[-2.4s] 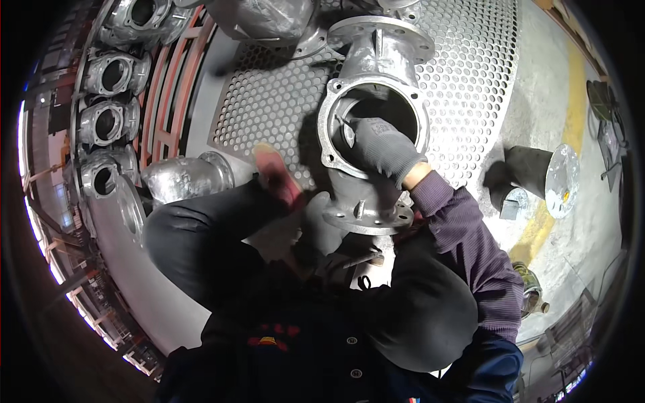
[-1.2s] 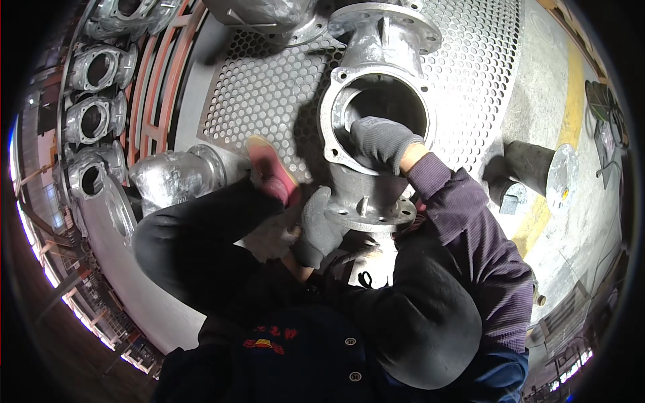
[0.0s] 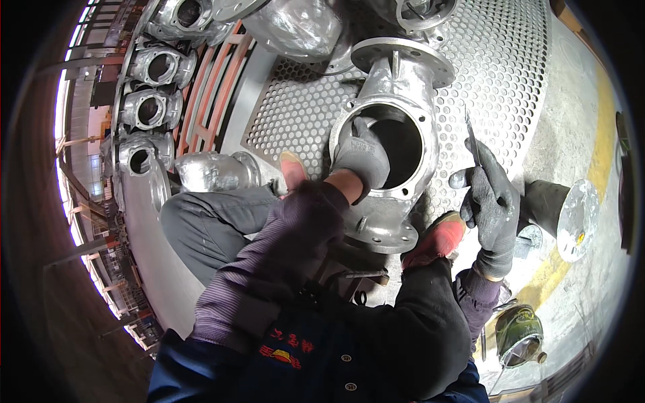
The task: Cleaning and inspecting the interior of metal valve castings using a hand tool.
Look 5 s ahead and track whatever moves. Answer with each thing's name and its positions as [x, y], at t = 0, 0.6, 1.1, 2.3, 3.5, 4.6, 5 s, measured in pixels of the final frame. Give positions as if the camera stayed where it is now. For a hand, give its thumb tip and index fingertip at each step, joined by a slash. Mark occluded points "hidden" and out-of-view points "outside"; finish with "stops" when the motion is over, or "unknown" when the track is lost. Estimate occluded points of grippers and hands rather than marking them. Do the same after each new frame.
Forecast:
flanged metal valve casting: [388, 146] [388, 146] [388, 146] [388, 146] [384, 150] [389, 148] [398, 155]
thin metal scraper tool: [471, 136] [471, 135] [475, 138] [470, 146] [496, 147] [457, 35] [532, 136]
left hand: [374, 153]/[358, 122] [374, 177]/[367, 173] [383, 179]/[381, 179] [389, 172]/[385, 166] [318, 183]/[309, 156] [324, 192]/[357, 192] [328, 180]/[317, 159]
right hand: [478, 168]/[474, 145] [476, 163]/[473, 146] [477, 166]/[474, 148] [474, 172]/[474, 154] [492, 165]/[493, 147] [450, 54]/[447, 50] [514, 148]/[512, 137]

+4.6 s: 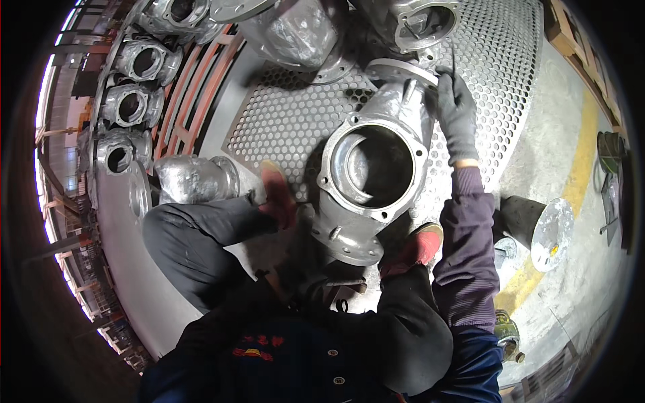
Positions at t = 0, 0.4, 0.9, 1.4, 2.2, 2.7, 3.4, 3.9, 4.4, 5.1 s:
flanged metal valve casting: [375, 164] [382, 171] [389, 173] [386, 166] [380, 169] [381, 180] [258, 227] [251, 258] [252, 234] [223, 191]
thin metal scraper tool: [453, 60] [512, 160] [513, 210] [506, 217] [498, 196] [517, 152] [364, 212] [359, 206] [317, 165] [196, 132]
left hand: [311, 205]/[342, 206] [310, 191]/[301, 169] [292, 130]/[282, 118] [280, 132]/[294, 126] [318, 122]/[325, 115] [289, 167]/[298, 147] [205, 162]/[212, 135] [207, 207]/[202, 187] [204, 160]/[209, 139] [178, 130]/[181, 121]
right hand: [444, 78]/[440, 73] [495, 170]/[493, 159] [494, 212]/[492, 200] [511, 236]/[512, 218] [466, 220]/[482, 193] [498, 160]/[489, 151] [310, 236]/[321, 204] [322, 227]/[312, 181] [302, 214]/[314, 174] [216, 190]/[217, 145]

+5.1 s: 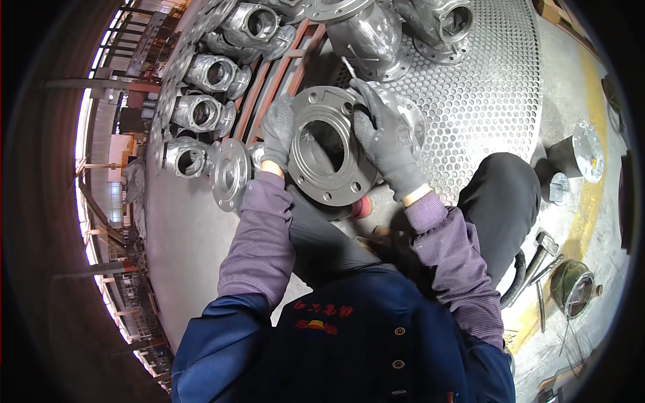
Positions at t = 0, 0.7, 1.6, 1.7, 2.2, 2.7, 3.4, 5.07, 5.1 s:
flanged metal valve casting: [343, 143] [354, 129] [360, 127] [359, 129] [344, 129] [353, 100] [338, 107] [319, 121] [319, 122]
thin metal scraper tool: [350, 70] [313, 67] [290, 121] [290, 119] [311, 132] [484, 89] [479, 123] [436, 132] [435, 132]
left hand: [293, 102]/[293, 98] [278, 100]/[289, 103] [308, 139]/[286, 106] [305, 145]/[279, 109] [294, 143]/[263, 111] [316, 72]/[302, 65] [281, 99]/[272, 106] [382, 161]/[382, 133] [378, 154]/[377, 127]
right hand: [361, 114]/[363, 81] [339, 109]/[339, 81] [319, 144]/[318, 102] [317, 142]/[318, 98] [330, 152]/[333, 113] [460, 94]/[459, 83] [465, 125]/[462, 120] [424, 138]/[418, 138] [424, 138]/[418, 139]

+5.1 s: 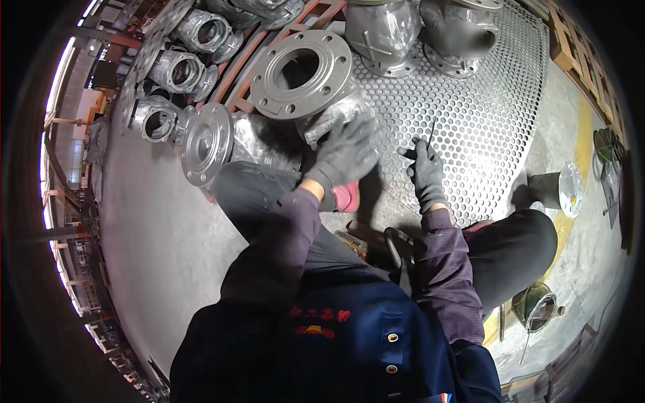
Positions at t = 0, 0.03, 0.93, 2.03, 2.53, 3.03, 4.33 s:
flanged metal valve casting: [317, 101] [316, 102] [304, 111] [320, 70] [313, 66] [323, 81] [291, 72]
thin metal scraper tool: [431, 136] [430, 136] [452, 151] [440, 154] [437, 156] [439, 158] [452, 151]
left hand: [376, 156]/[381, 126] [372, 148]/[376, 119] [249, 78]/[247, 58] [316, 25]/[311, 8] [326, 17]/[313, 4] [337, 35]/[321, 21] [310, 71]/[284, 54]
right hand: [419, 140]/[410, 139] [419, 141]/[411, 139] [437, 156]/[432, 155] [430, 160]/[425, 160] [427, 165]/[425, 164] [429, 163]/[425, 163] [442, 154]/[436, 153]

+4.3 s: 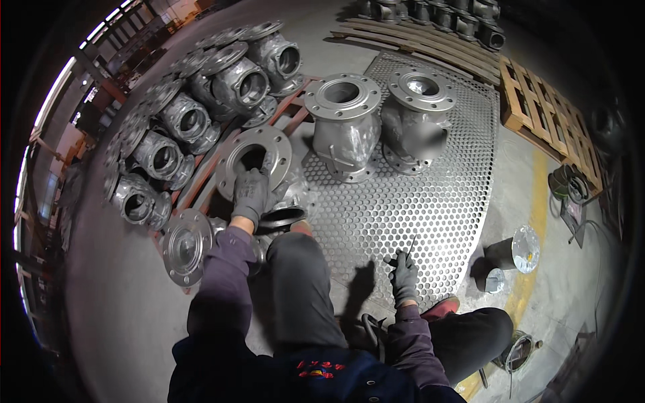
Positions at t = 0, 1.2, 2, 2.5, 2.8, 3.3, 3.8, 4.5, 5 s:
flanged metal valve casting: [267, 183] [262, 199] stops
flanged metal valve casting: [346, 131] [351, 120] [390, 186] [436, 187] [414, 214] [408, 214] [408, 212] [400, 188] [387, 187]
thin metal scraper tool: [411, 248] [409, 264] [471, 166] [500, 196] [474, 169] [466, 160] [483, 225] [454, 226] [438, 226]
left hand: [285, 187]/[263, 166] [375, 105]/[360, 85] [371, 224]/[395, 183] [434, 222]/[430, 197] [447, 246]/[438, 227] [407, 211]/[413, 173] [421, 239]/[437, 196] [411, 150]/[408, 127] [387, 139]/[379, 125]
right hand: [402, 253]/[396, 251] [401, 267]/[395, 266] [455, 173]/[452, 164] [482, 201]/[485, 193] [468, 182]/[461, 175] [457, 176]/[452, 174] [471, 234]/[468, 226] [458, 244]/[455, 234] [439, 239]/[436, 232]

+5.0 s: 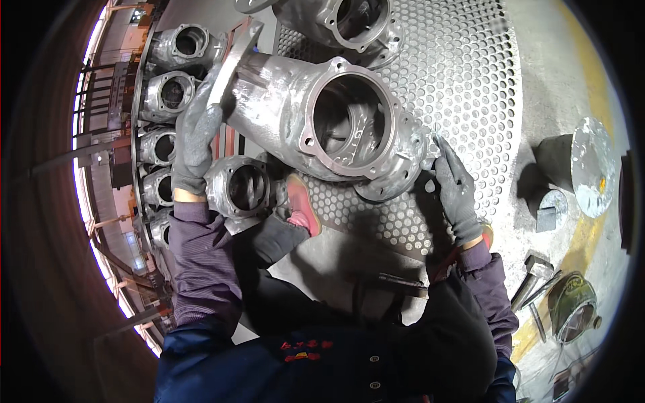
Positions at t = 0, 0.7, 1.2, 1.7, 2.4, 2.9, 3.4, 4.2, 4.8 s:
flanged metal valve casting: [322, 116] [300, 148] [288, 153] [291, 135] [294, 156] [293, 160] [297, 160] stops
thin metal scraper tool: [435, 134] [408, 124] [386, 94] [364, 67] hidden hidden [297, 178] [291, 180] [294, 183]
left hand: [212, 106]/[220, 77] [184, 160]/[196, 149] [183, 160]/[196, 149] [194, 139]/[204, 125] [202, 158]/[212, 149] [186, 158]/[195, 145] [192, 156]/[203, 145] [194, 159]/[199, 145] [187, 158]/[196, 146]
right hand: [440, 159]/[437, 143] [405, 152]/[403, 137] [391, 142]/[391, 124] [378, 90]/[377, 79] [397, 154]/[395, 133] [395, 181]/[387, 165] [340, 193]/[321, 176] [302, 193]/[298, 188] [314, 193]/[313, 190]

